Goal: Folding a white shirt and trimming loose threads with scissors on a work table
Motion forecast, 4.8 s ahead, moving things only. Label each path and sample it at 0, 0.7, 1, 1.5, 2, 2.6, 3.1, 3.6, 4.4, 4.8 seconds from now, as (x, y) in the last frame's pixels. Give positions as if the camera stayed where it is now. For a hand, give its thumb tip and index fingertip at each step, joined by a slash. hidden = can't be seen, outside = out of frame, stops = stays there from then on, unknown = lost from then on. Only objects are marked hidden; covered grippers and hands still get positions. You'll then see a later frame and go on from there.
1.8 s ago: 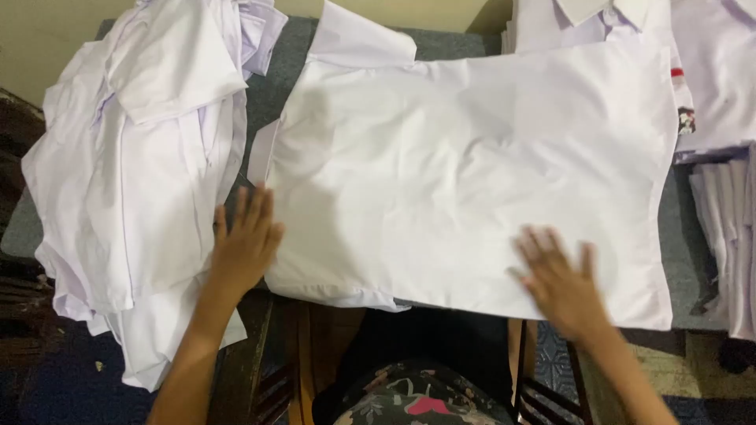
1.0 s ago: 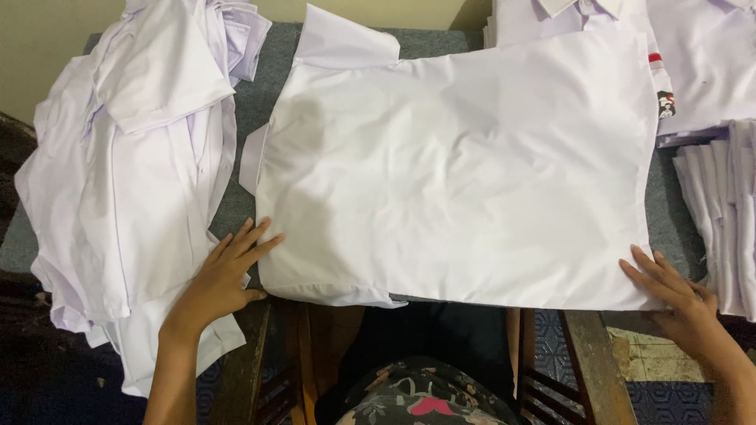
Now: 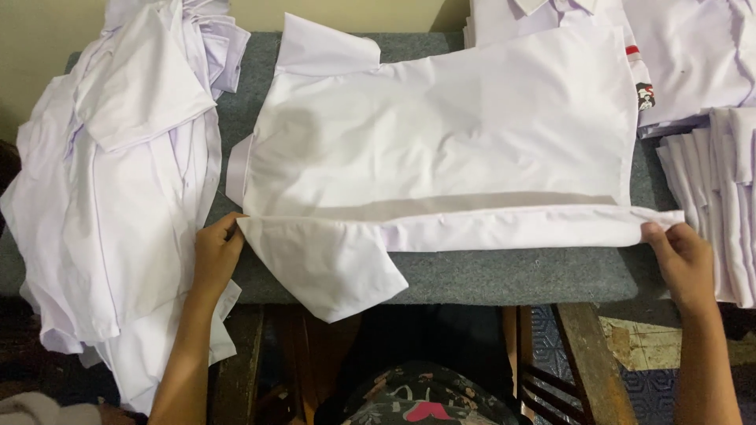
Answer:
left hand: (247, 224)/(259, 230) (258, 211)/(259, 212) (263, 213)/(255, 213) (258, 209)/(253, 208) (259, 208)/(254, 220) (253, 204)/(253, 217) (248, 204)/(243, 205) (214, 201)/(221, 198) (355, 250)/(371, 216) (366, 249)/(373, 211)
right hand: (649, 227)/(658, 250) (629, 186)/(650, 214) (627, 178)/(638, 188) (622, 183)/(627, 188) (618, 183)/(635, 177) (377, 245)/(359, 231) (378, 133)/(382, 103) (376, 249)/(367, 246) (406, 261)/(389, 235) (401, 256)/(386, 229)

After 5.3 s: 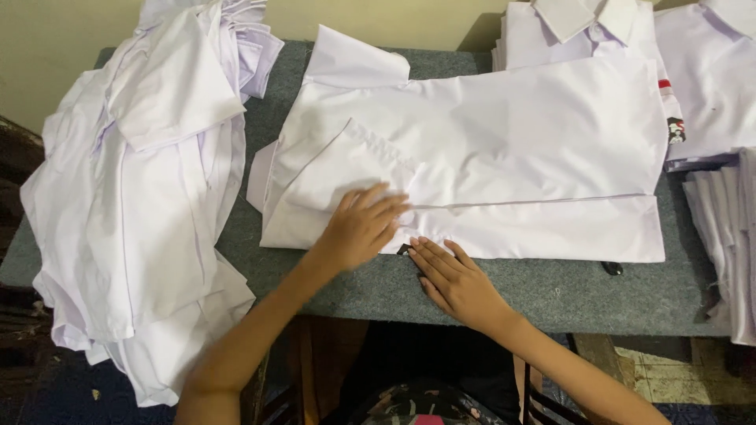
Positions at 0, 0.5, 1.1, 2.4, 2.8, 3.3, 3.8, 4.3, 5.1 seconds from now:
left hand: (396, 223)/(407, 209) (415, 207)/(399, 204) (428, 243)/(447, 219) (433, 261)/(456, 237) (432, 261)/(456, 240) (433, 263)/(458, 242) (432, 263)/(457, 241) (432, 262)/(457, 241) (319, 246)/(326, 212)
right hand: (419, 278)/(407, 252) (422, 281)/(409, 252) (482, 240)/(475, 209) (638, 211)/(638, 207) (601, 220)/(607, 217) (677, 204)/(705, 179) (645, 194)/(650, 200) (634, 195)/(646, 194) (622, 201)/(645, 191)

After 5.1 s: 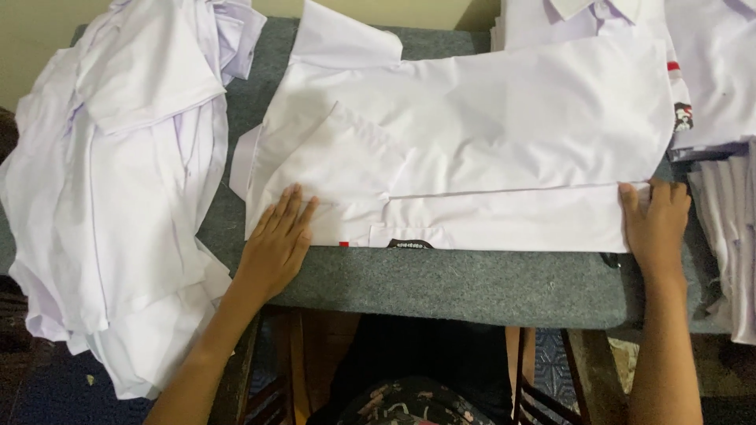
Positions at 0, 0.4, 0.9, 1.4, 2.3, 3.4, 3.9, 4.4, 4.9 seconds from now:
white short-sleeved shirt: (455, 153) (462, 155) (459, 157) (460, 169) (457, 189) stops
left hand: (306, 233)/(314, 197) (261, 229)/(264, 195) (263, 214)/(239, 241) (242, 220)/(243, 234) (246, 248)/(240, 264) (447, 301)/(450, 252) (443, 296)/(446, 244) stops
right hand: (625, 189)/(650, 180) (626, 191)/(651, 182) (634, 192)/(665, 213) (648, 205)/(686, 206) (646, 245)/(675, 241) (437, 297)/(445, 249) (438, 292)/(446, 243) (469, 278)/(473, 233) (520, 252)/(524, 211)

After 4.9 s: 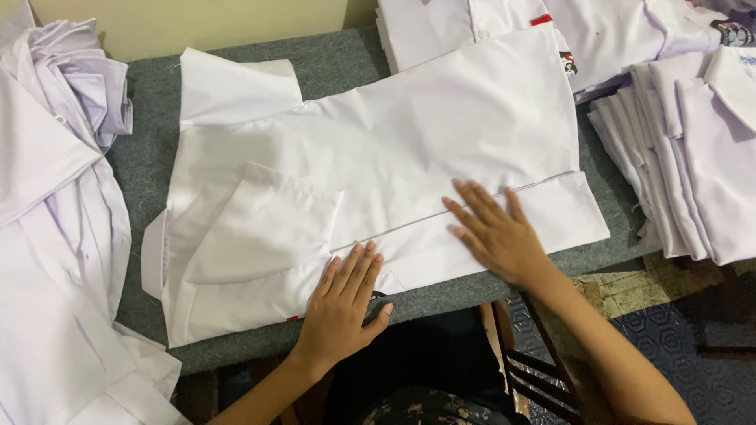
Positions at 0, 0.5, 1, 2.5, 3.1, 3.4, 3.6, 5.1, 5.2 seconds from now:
left hand: (392, 303)/(381, 255) (392, 303)/(381, 255) (392, 304)/(382, 256) (262, 310)/(254, 268) (240, 310)/(226, 269) (241, 311)/(227, 270) (239, 311)/(226, 269) (266, 255)/(233, 216) (268, 254)/(233, 219)
right hand: (455, 236)/(446, 195) (517, 193)/(507, 161) (521, 192)/(511, 157) (374, 289)/(363, 243) (434, 261)/(425, 219) (474, 240)/(463, 200) (506, 222)/(496, 183) (230, 275)/(205, 237) (232, 263)/(204, 230)

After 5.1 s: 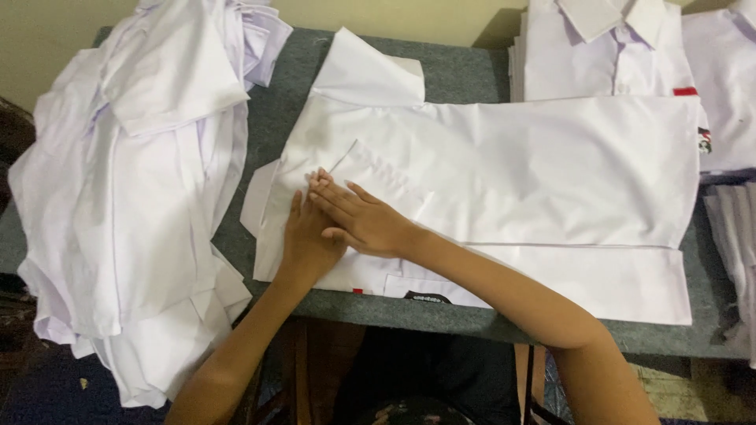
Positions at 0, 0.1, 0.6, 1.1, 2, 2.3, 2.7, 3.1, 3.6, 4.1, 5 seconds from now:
left hand: (348, 229)/(333, 184) (350, 229)/(332, 187) (350, 217)/(333, 183) (321, 202)/(338, 195) (326, 211)/(329, 193) (317, 214)/(320, 195) (311, 212)/(315, 196) (361, 233)/(354, 200) (380, 280)/(349, 201) (384, 287)/(349, 202) (344, 232)/(352, 199)
right hand: (323, 235)/(310, 195) (327, 225)/(311, 188) (355, 191)/(350, 162) (385, 178)/(400, 169) (378, 203)/(357, 198) (389, 222)/(382, 222) (382, 249)/(372, 247) (384, 254)/(376, 257) (387, 257)/(382, 260) (365, 268)/(364, 234) (379, 304)/(371, 297)

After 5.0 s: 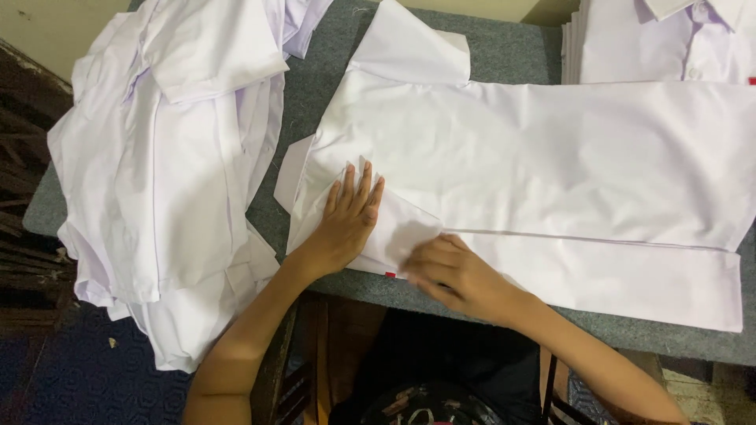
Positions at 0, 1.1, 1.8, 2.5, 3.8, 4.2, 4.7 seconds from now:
white short-sleeved shirt: (522, 189) (522, 190) (522, 190) (522, 190) (507, 201) (513, 202) (503, 201)
left hand: (374, 213)/(383, 179) (387, 218)/(396, 184) (381, 219)/(390, 182) (340, 233)/(328, 188) (289, 247)/(273, 264) (321, 178)/(310, 162) (354, 63)/(351, 59)
right hand: (410, 289)/(401, 280) (416, 305)/(399, 284) (603, 283)/(595, 245) (719, 267)/(719, 229) (716, 292)/(747, 291) outside outside

